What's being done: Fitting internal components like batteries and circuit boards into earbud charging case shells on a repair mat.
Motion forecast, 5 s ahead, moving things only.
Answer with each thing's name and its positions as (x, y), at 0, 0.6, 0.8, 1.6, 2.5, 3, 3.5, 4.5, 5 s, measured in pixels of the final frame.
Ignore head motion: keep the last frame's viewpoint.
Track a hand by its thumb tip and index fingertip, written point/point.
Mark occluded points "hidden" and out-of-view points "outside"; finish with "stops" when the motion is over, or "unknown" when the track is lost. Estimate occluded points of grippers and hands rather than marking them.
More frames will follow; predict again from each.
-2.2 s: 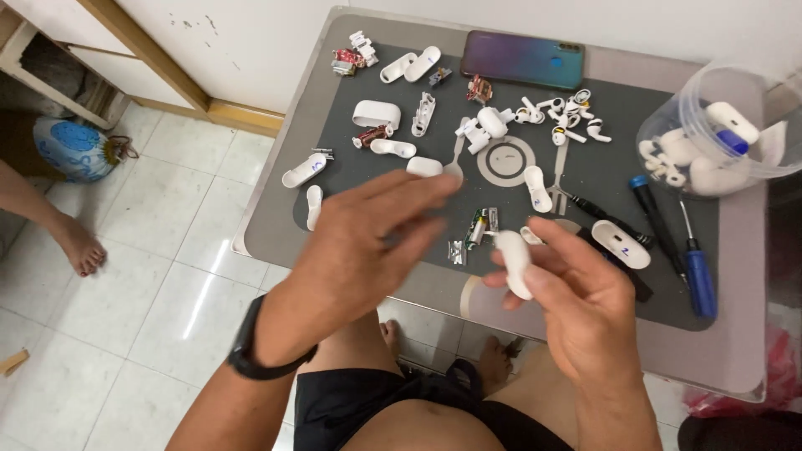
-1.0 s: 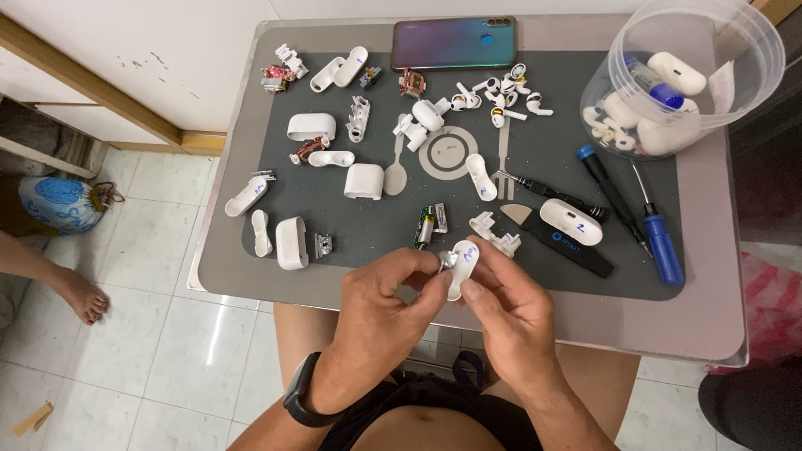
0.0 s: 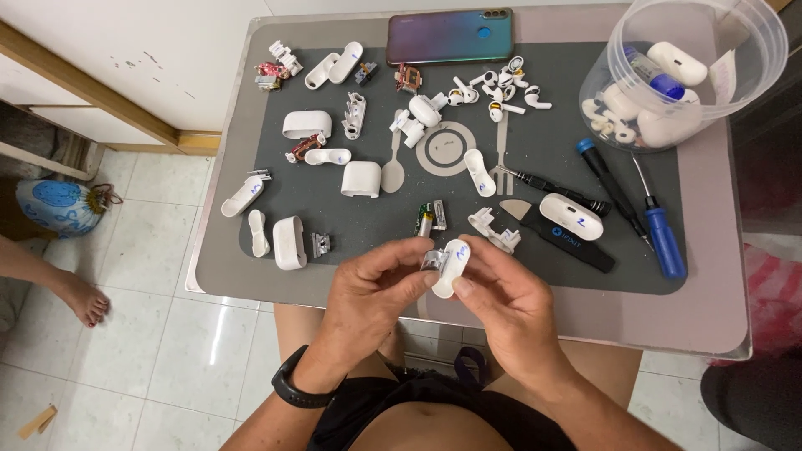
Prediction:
white case lid shell: (451, 268) (444, 268) (448, 268) (443, 255) (450, 275) (436, 275) (442, 269) (441, 281) (433, 278)
small metal hinge: (434, 261) (416, 259) (421, 258) (443, 254) (438, 275) (427, 276) (435, 265) (430, 271) (425, 271)
left hand: (433, 280)/(432, 246) (407, 253)/(427, 238) (412, 268)/(442, 261) (430, 234)/(475, 234) (434, 279)/(422, 278) (417, 281)/(422, 279) (420, 265)/(426, 283) (436, 274)/(407, 299) (417, 284)/(430, 277)
right hand: (458, 285)/(460, 238) (454, 281)/(453, 233) (459, 282)/(460, 234) (450, 263)/(438, 221) (442, 305)/(454, 252) (432, 304)/(443, 255) (445, 288)/(441, 240) (454, 284)/(443, 248) (437, 300)/(444, 250)

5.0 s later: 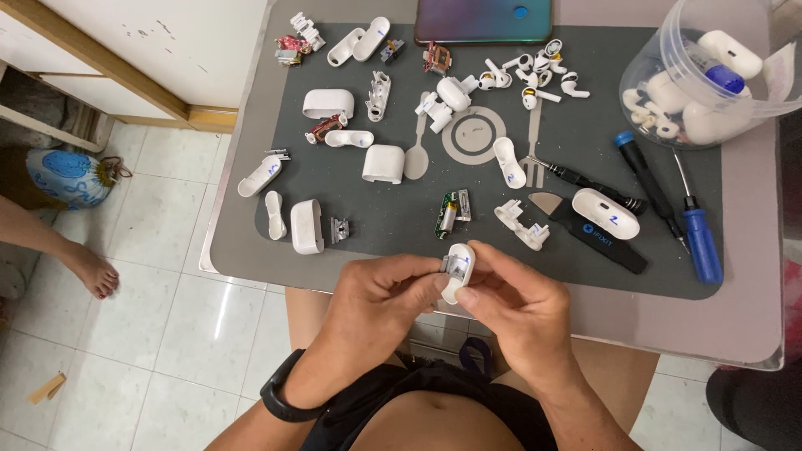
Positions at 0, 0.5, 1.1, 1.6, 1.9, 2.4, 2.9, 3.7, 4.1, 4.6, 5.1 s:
white case lid shell: (457, 272) (463, 266) (472, 282) (464, 296) (479, 297) (486, 296) (485, 304) (479, 271) (477, 282) (480, 285) (483, 295)
small metal hinge: (451, 266) (454, 261) (473, 278) (463, 290) (473, 290) (484, 287) (485, 298) (478, 273) (476, 281) (473, 291) (475, 299)
left hand: (444, 279)/(457, 272) (448, 271)/(458, 275) (456, 302)/(468, 246) (458, 307)/(472, 289) (465, 297)/(470, 301) (471, 286)/(478, 304) (469, 296)/(481, 304) (455, 286)/(453, 246) (481, 288)/(490, 270) (456, 294)/(484, 255) (466, 297)/(479, 275)
right hand: (460, 295)/(470, 244) (472, 284)/(477, 235) (472, 268)/(443, 263) (489, 295)/(467, 293) (491, 303)/(474, 287) (505, 300)/(491, 282) (500, 306)/(483, 284) (508, 290)/(499, 255) (501, 291)/(486, 265) (495, 296)/(485, 263) (493, 305)/(493, 275)

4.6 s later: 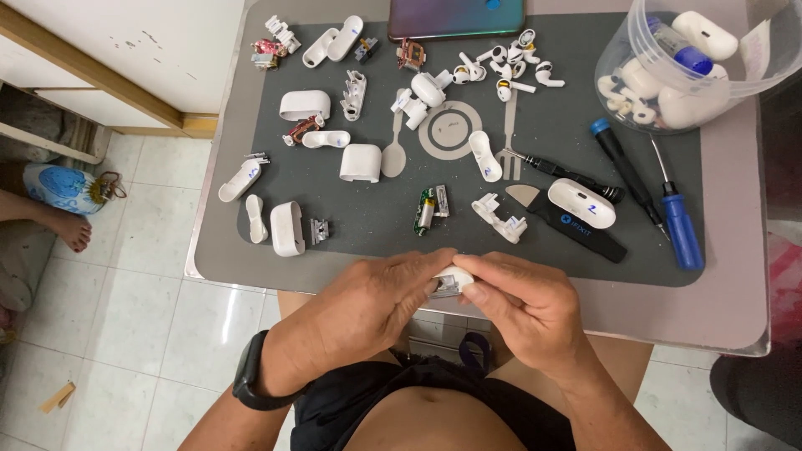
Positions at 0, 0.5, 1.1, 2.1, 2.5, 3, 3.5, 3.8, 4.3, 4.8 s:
white case lid shell: (452, 279) (457, 288) (441, 257) (433, 245) stops
small metal hinge: (446, 286) (450, 293) (440, 257) (427, 242) (429, 246) (425, 245) (430, 244) (426, 242) (425, 251) (429, 247)
left hand: (429, 289)/(455, 249) (441, 292)/(453, 269) (439, 281)/(440, 235) (419, 259)/(419, 209) (419, 260)/(422, 220) (420, 258)/(421, 218) (423, 260)/(422, 214) (421, 263)/(423, 216) (424, 270)/(424, 222) (429, 266)/(425, 214)
right hand: (468, 289)/(457, 257) (469, 299)/(467, 268) (465, 253)/(461, 239) (447, 272)/(443, 231) (451, 272)/(444, 235) (450, 268)/(444, 236) (455, 262)/(446, 232) (452, 265)/(442, 233) (437, 280)/(433, 234) (444, 271)/(436, 229)

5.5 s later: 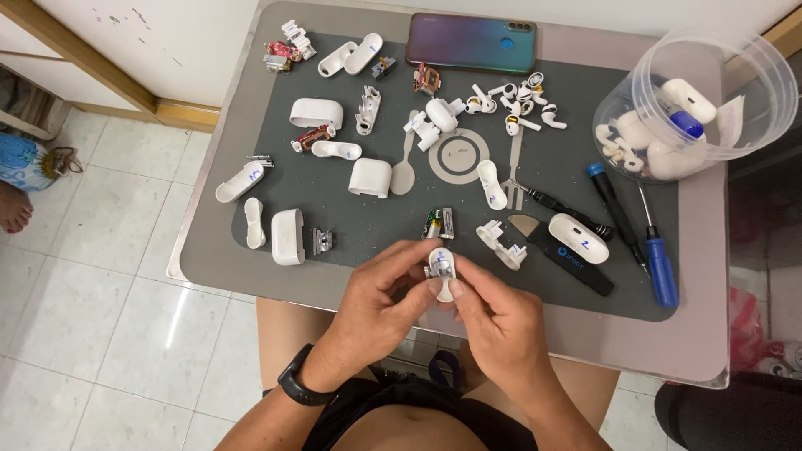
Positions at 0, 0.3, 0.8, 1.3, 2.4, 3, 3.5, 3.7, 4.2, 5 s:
white case lid shell: (441, 273) (442, 278) (423, 272) (378, 243) hidden (381, 245) stops
small metal hinge: (437, 271) (437, 274) (416, 265) hidden hidden (376, 249) (376, 249) hidden hidden hidden
white inner lid liner: (253, 223) (253, 223) (253, 223) (253, 223) (254, 227) (440, 254) (388, 291) (363, 257) (354, 245) (372, 254)
left hand: (439, 281)/(447, 243) (436, 285)/(445, 248) (417, 277)/(422, 243) (371, 253)/(380, 240) (396, 260)/(401, 257) (367, 294)/(338, 258) (359, 300)/(366, 290) (338, 270)/(344, 258) (332, 258)/(339, 248) (381, 268)/(368, 247)
right hand: (456, 287)/(446, 254) (456, 290)/(451, 262) (486, 268)/(483, 250) (369, 159)/(358, 143) (246, 211)/(265, 226) (442, 252)/(440, 253) (405, 292)/(407, 270) (400, 266)/(424, 216) (399, 253)/(402, 242) (380, 235)/(375, 225)

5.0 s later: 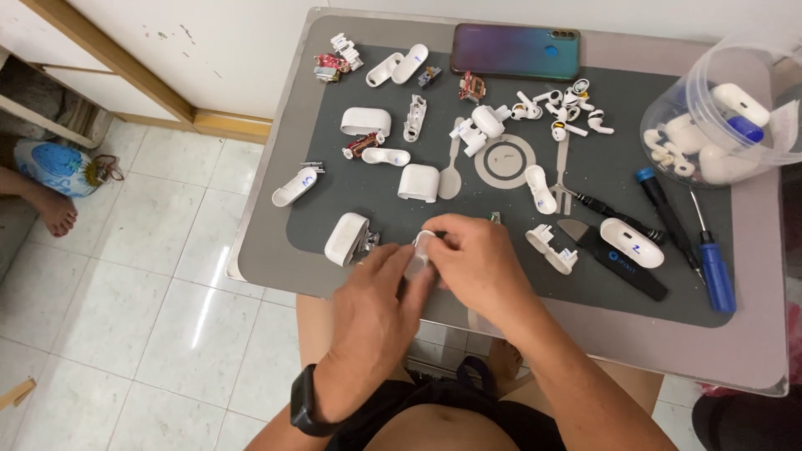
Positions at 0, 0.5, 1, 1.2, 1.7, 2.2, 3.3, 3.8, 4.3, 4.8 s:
white case lid shell: (422, 248) (451, 258) (449, 263) (453, 265) (452, 268) (450, 270) (452, 273) stops
small metal hinge: hidden (445, 251) (445, 256) (448, 258) (448, 261) (449, 260) (450, 264) (454, 272) (455, 263) (453, 264)
white inner lid liner: (417, 257) (452, 261) (450, 268) (454, 271) (453, 272) (453, 274) (454, 277) stops
left hand: (429, 271)/(415, 250) (432, 276)/(433, 252) (434, 266)/(433, 248) (438, 266)/(441, 250) (434, 273)/(442, 247) (422, 275)/(440, 249) (422, 280)/(444, 253) (426, 287)/(447, 259) (426, 278)/(445, 255) (423, 272)/(448, 257)
right hand: (427, 239)/(421, 229) (459, 255)/(454, 239) (461, 262)/(451, 246) (460, 263)/(451, 250) (452, 273)/(447, 257) (455, 272)/(451, 259) (486, 268)/(454, 251) (457, 285)/(451, 269) (456, 276)/(451, 262) (470, 282)/(452, 256)

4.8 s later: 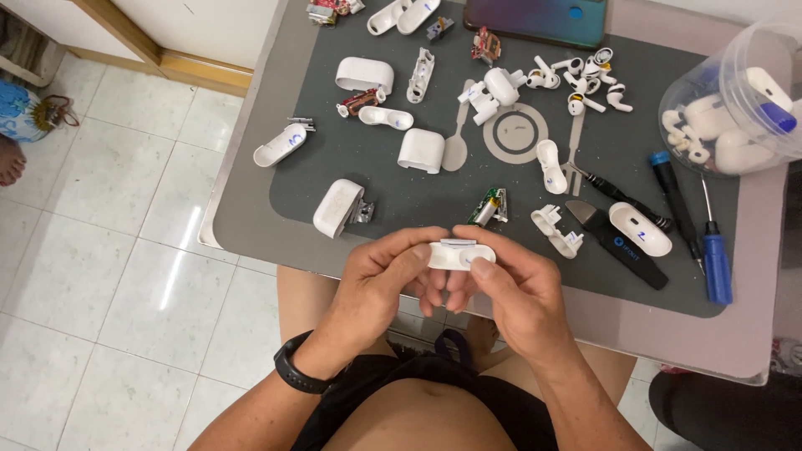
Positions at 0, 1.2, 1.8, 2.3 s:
left hand: (425, 250)/(450, 235) (442, 254)/(452, 261) (437, 246)/(451, 265) (434, 274)/(448, 249)
right hand: (475, 264)/(455, 235) (470, 262)/(457, 233) (454, 262)/(448, 245) (457, 269)/(454, 239)

